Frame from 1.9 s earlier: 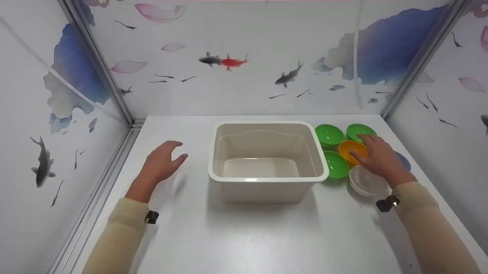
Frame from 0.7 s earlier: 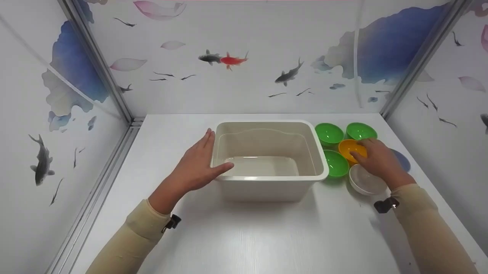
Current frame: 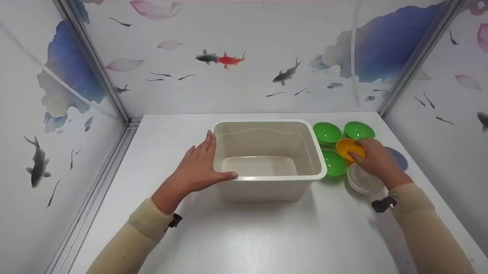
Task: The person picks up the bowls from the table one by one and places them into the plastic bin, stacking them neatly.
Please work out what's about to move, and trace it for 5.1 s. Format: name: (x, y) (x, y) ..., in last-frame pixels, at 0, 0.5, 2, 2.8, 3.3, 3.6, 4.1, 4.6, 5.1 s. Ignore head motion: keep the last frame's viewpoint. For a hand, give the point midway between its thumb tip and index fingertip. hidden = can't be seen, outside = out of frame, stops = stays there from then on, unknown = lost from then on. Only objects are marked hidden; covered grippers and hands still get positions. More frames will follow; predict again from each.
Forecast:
white bowl: (365, 179) (365, 179) (362, 176) (362, 176) (363, 175) (366, 169) (364, 159) (357, 148) (346, 136)
right hand: (353, 150) (354, 151) (361, 176) (360, 176) (361, 174) (363, 170) (361, 159) (356, 149) (345, 138)

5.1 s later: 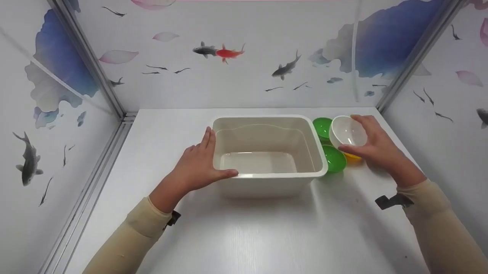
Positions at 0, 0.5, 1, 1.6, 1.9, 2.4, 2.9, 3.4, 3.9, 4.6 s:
white bowl: (348, 132) (332, 126) (317, 121) (296, 119) (287, 118) (273, 116) (256, 123) (245, 127) (239, 134) (235, 144)
right hand: (346, 135) (329, 128) (315, 123) (295, 122) (287, 121) (273, 119) (257, 126) (248, 129) (242, 137) (239, 147)

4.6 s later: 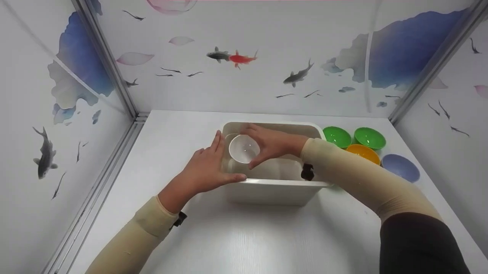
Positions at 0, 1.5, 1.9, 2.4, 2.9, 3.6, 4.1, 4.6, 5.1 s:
white bowl: (245, 149) (241, 162) (242, 163) (241, 163) (241, 163) (244, 165) stops
right hand: (247, 152) (242, 162) (244, 164) (246, 165) (246, 165) (257, 152) (281, 124) (332, 131) (362, 143)

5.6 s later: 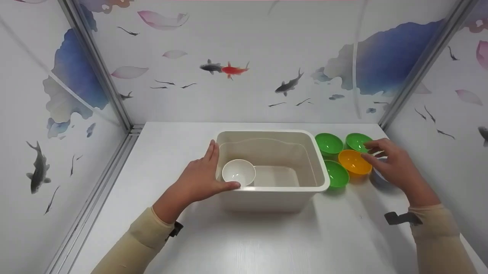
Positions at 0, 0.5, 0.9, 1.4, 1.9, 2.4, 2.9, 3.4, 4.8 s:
blue bowl: (383, 176) (383, 176) (383, 176) (383, 176) (388, 173) (386, 171) (387, 171) (387, 171) (387, 159)
right hand: (364, 153) (371, 156) (383, 155) (397, 163) (397, 168) (396, 170) (394, 171) (393, 171) (394, 160)

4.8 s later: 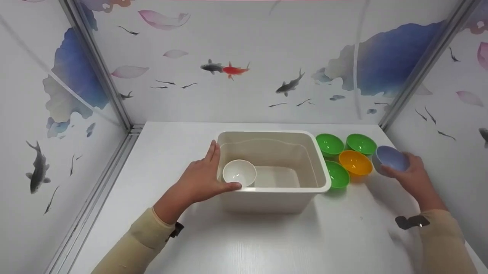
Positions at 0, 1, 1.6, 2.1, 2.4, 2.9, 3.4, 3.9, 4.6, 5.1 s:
blue bowl: (390, 161) (366, 142) (348, 137) (333, 134) (324, 134) (309, 134) (294, 135) (279, 137) (260, 140) (250, 144)
right hand: (395, 160) (369, 141) (349, 136) (333, 134) (324, 135) (311, 135) (296, 137) (282, 138) (265, 143) (255, 147)

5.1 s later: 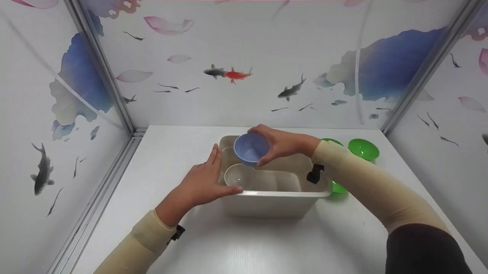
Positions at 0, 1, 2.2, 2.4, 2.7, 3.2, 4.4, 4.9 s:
blue bowl: (252, 148) (240, 163) (237, 170) (237, 171) stops
right hand: (257, 151) (244, 165) (240, 170) (240, 171) (241, 173) (243, 175) (258, 151) (279, 145)

